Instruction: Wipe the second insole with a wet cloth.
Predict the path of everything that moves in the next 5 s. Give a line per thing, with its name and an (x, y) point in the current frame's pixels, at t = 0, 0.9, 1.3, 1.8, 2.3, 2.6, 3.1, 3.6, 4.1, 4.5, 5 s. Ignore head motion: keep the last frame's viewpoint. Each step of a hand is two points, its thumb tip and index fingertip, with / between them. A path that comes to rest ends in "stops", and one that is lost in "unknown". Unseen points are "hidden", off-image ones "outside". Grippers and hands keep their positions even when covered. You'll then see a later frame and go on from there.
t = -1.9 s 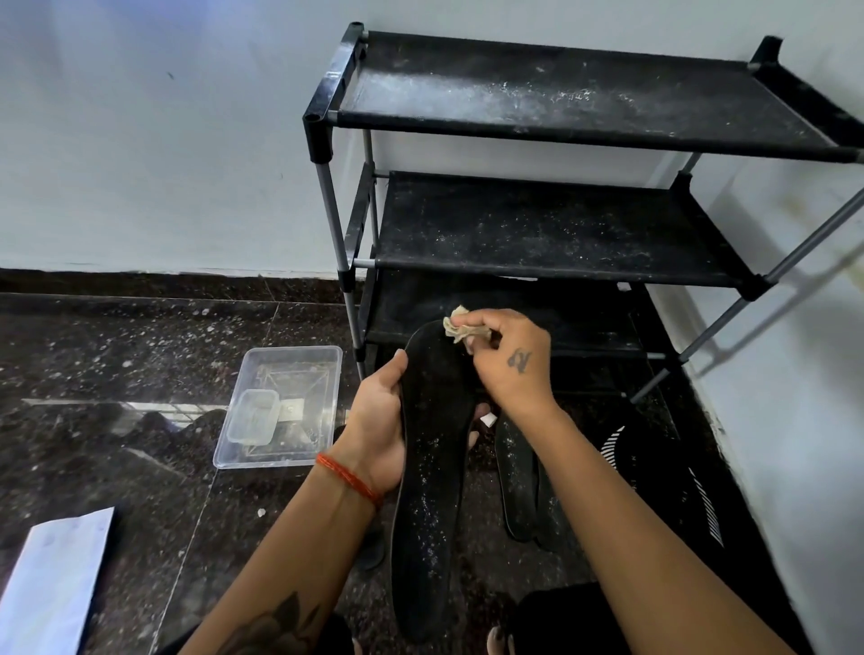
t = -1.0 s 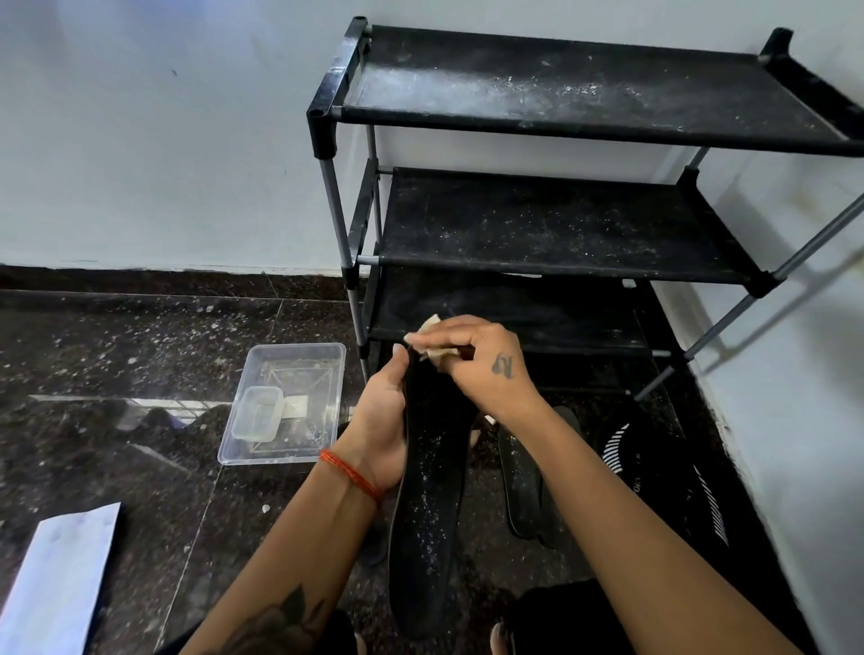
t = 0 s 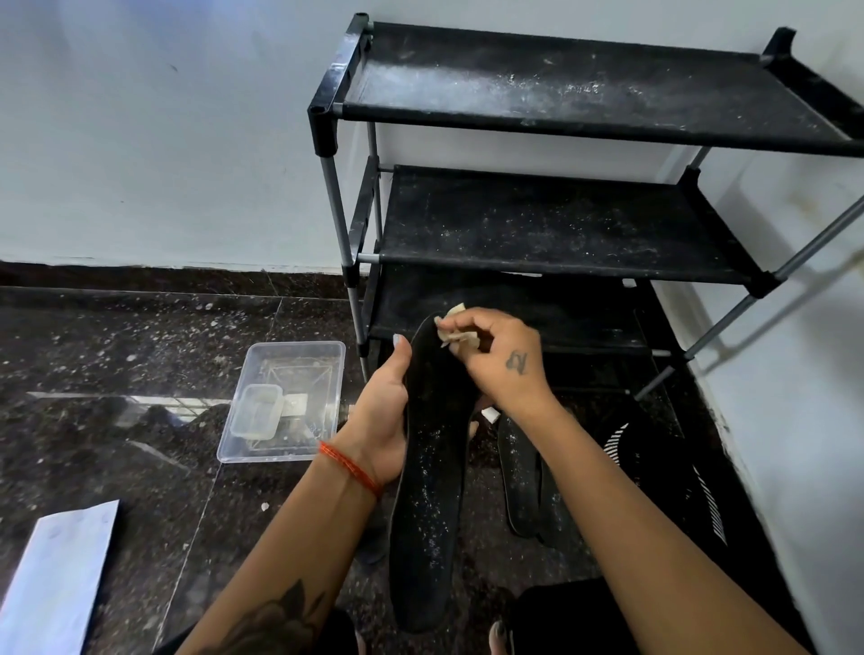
black insole: (433, 462) (421, 446) (424, 443) (424, 458) (430, 467) (431, 470) (428, 467) (427, 461) stops
small beige cloth: (455, 328) (460, 366) (470, 323) (470, 325) (477, 307) (447, 325) (449, 323) (458, 318) (436, 382) (434, 350) (447, 337)
left hand: (400, 335)/(471, 358) (404, 329)/(437, 321) (423, 335)/(477, 369) (410, 330)/(479, 365) (414, 332)/(481, 362) (417, 337)/(480, 364) (413, 335)/(477, 356) (389, 326)/(468, 347) (385, 325)/(470, 358) (386, 326)/(464, 346) (385, 325)/(462, 343)
right hand: (459, 344)/(440, 324) (472, 373)/(453, 376) (488, 339)/(456, 313) (467, 328)/(454, 309) (495, 321)/(473, 300) (461, 335)/(437, 319) (463, 333)/(442, 317) (485, 335)/(455, 323) (468, 381)/(431, 375) (452, 363)/(423, 334) (464, 346)/(439, 328)

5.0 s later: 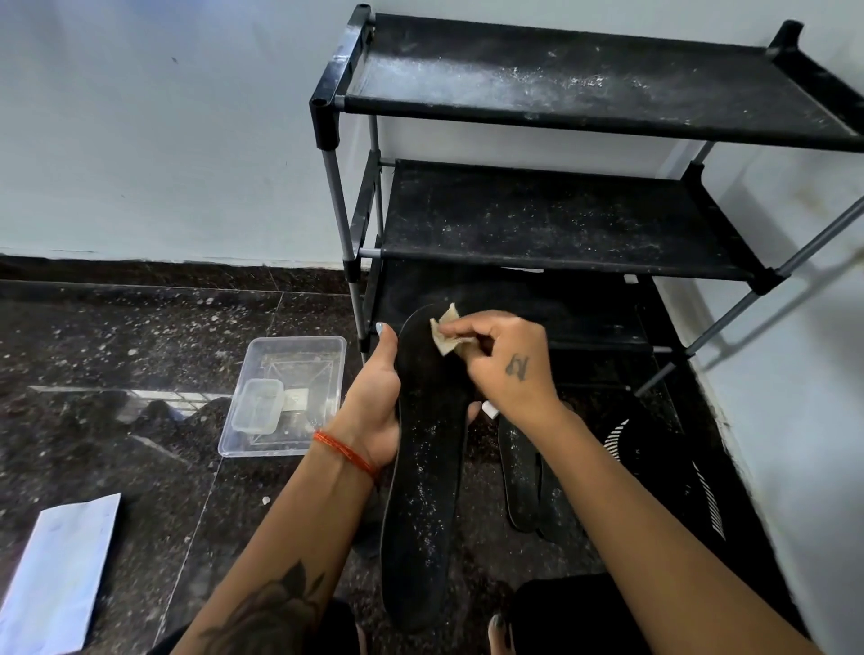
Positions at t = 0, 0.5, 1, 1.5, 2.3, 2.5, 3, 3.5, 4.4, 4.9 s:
small beige cloth: (448, 332) (466, 323) (464, 339) (448, 378) (497, 303) (469, 298) (487, 289) (491, 322) (462, 342) (432, 333)
left hand: (387, 320)/(464, 338) (379, 315)/(457, 339) (382, 316)/(456, 344) (386, 314)/(456, 345) (392, 317)/(457, 345) (414, 321)/(477, 349) (414, 321)/(467, 336) (412, 325)/(472, 351) (398, 318)/(469, 344) (404, 322)/(473, 350)
right hand: (465, 341)/(441, 323) (490, 335)/(459, 320) (493, 355)/(460, 340) (484, 382)/(443, 378) (499, 310)/(487, 294) (483, 309)/(460, 291) (500, 303)/(483, 281) (506, 323)/(487, 299) (469, 340)/(453, 322) (431, 329)/(417, 315)

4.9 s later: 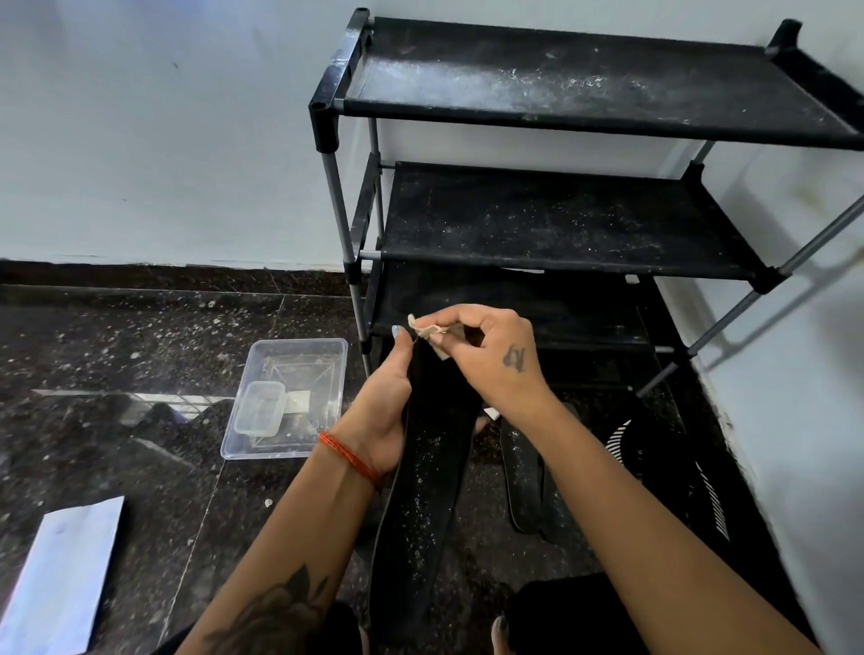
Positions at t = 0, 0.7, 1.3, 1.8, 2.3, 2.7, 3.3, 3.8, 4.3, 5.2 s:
black insole: (431, 466) (440, 416) (434, 400) (428, 402) (437, 400) (426, 400) (427, 400) (440, 396) stops
small beige cloth: (432, 335) (502, 315) (446, 361) (420, 337) (465, 323) (441, 386) (423, 363) (462, 348) (509, 319) (445, 347)
left hand: (405, 323)/(473, 351) (420, 321)/(490, 354) (408, 328)/(478, 357) (396, 324)/(456, 336) (404, 322)/(483, 355) (399, 317)/(473, 346) (402, 318)/(471, 342) (415, 322)/(485, 347) (419, 323)/(480, 353) (422, 325)/(481, 341)
right hand: (431, 331)/(417, 316) (505, 314)/(498, 299) (462, 359)/(435, 350) (424, 338)/(405, 325) (472, 335)/(449, 310) (452, 388)/(427, 374) (436, 380)/(403, 354) (480, 362)/(452, 346) (509, 328)/(496, 301) (465, 357)/(435, 325)

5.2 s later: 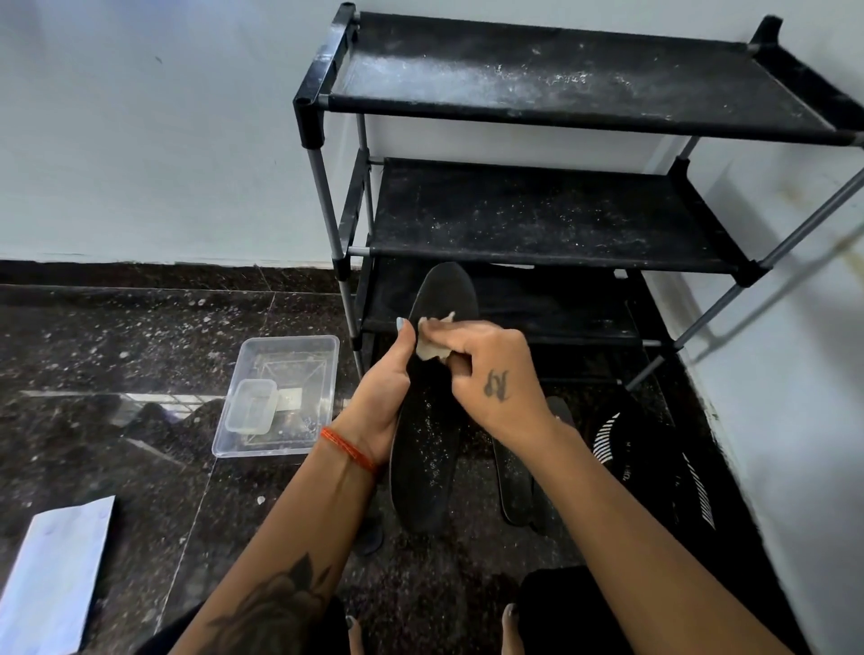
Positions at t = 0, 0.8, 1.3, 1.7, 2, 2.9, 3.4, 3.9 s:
black insole: (431, 396) (427, 393) (436, 388) (427, 377) (435, 384) (429, 394) stops
small beige cloth: (432, 342) (435, 336) (467, 314) (417, 379) (476, 311) (447, 330) (461, 308) (419, 319)
right hand: (452, 352)/(422, 321) (432, 357)/(431, 332) (474, 317)/(470, 290) (425, 388)/(414, 374) (491, 313)/(482, 287) (445, 340)/(443, 326) (464, 316)/(462, 291) (430, 332)/(427, 314)

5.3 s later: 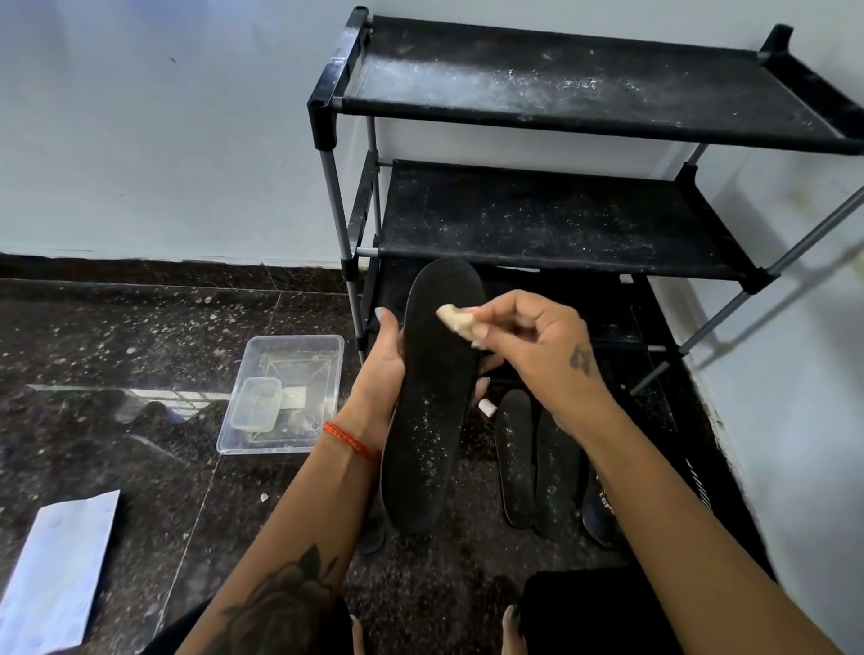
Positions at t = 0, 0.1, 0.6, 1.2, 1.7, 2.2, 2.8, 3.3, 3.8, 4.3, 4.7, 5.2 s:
black insole: (435, 393) (438, 392) (438, 390) (461, 361) (451, 349) (449, 348) (447, 362) (446, 350) (446, 349) (462, 334) (459, 326) (456, 325)
small beige cloth: (459, 323) (464, 328) (449, 343) (491, 317) (434, 375) (442, 356) (445, 335) (467, 343) (440, 351) (481, 326) (420, 377) (448, 368)
left hand: (396, 308)/(469, 331) (404, 304)/(485, 333) (403, 308)/(487, 338) (439, 320)/(497, 343) (422, 319)/(481, 352) (426, 324)/(484, 348) (426, 323)/(480, 343) (419, 318)/(476, 340) (417, 315)/(479, 344) (438, 321)/(492, 332) (431, 325)/(485, 362) (425, 325)/(476, 336)
right hand: (468, 331)/(467, 323) (472, 333)/(467, 324) (460, 354)/(458, 336) (499, 316)/(493, 302) (445, 375)/(431, 359) (455, 362)/(437, 347) (451, 344)/(439, 324) (481, 349)/(465, 332) (447, 361)/(441, 337) (484, 326)/(479, 317) (421, 387)/(412, 372) (467, 376)/(440, 361)

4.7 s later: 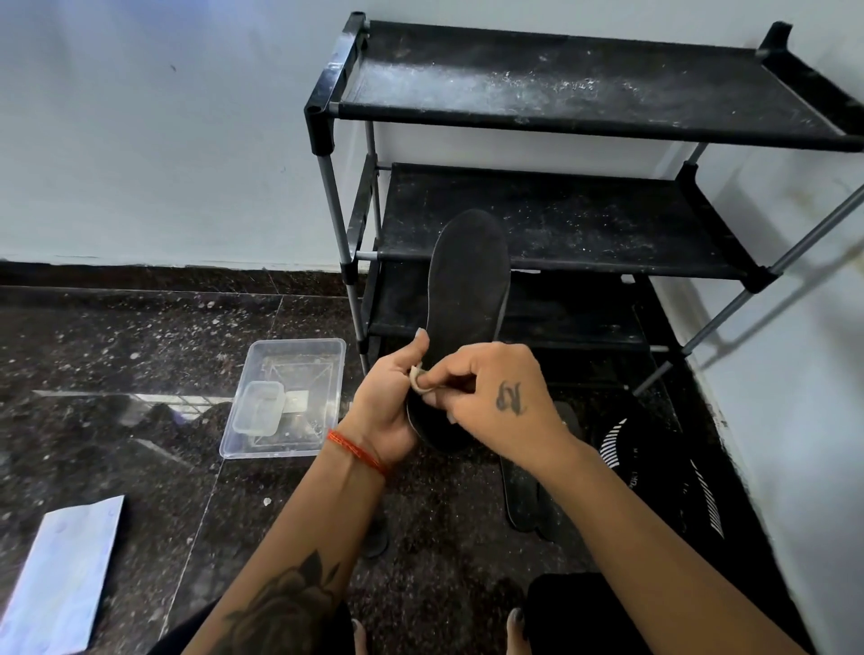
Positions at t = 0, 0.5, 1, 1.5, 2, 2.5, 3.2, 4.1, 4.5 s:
black insole: (458, 330) (455, 328) (450, 332) (452, 332) (451, 320) (449, 317) (449, 315) (442, 311) (446, 323)
small beige cloth: (419, 381) (447, 371) (471, 356) (428, 428) (436, 400) (484, 362) (465, 381) (497, 396) (509, 325)
left hand: (430, 328)/(483, 365) (424, 328)/(475, 339) (427, 321)/(478, 338) (423, 324)/(481, 343) (422, 321)/(477, 335) (421, 319)/(472, 327) (423, 318)/(476, 328) (412, 314)/(448, 307) (417, 322)/(457, 309)
right hand: (420, 390)/(411, 375) (466, 379)/(439, 364) (475, 357)/(462, 339) (435, 438)/(413, 421) (440, 399)/(421, 388) (492, 359)/(478, 354) (485, 377)/(457, 371) (498, 375)/(487, 393) (503, 323)/(511, 316)

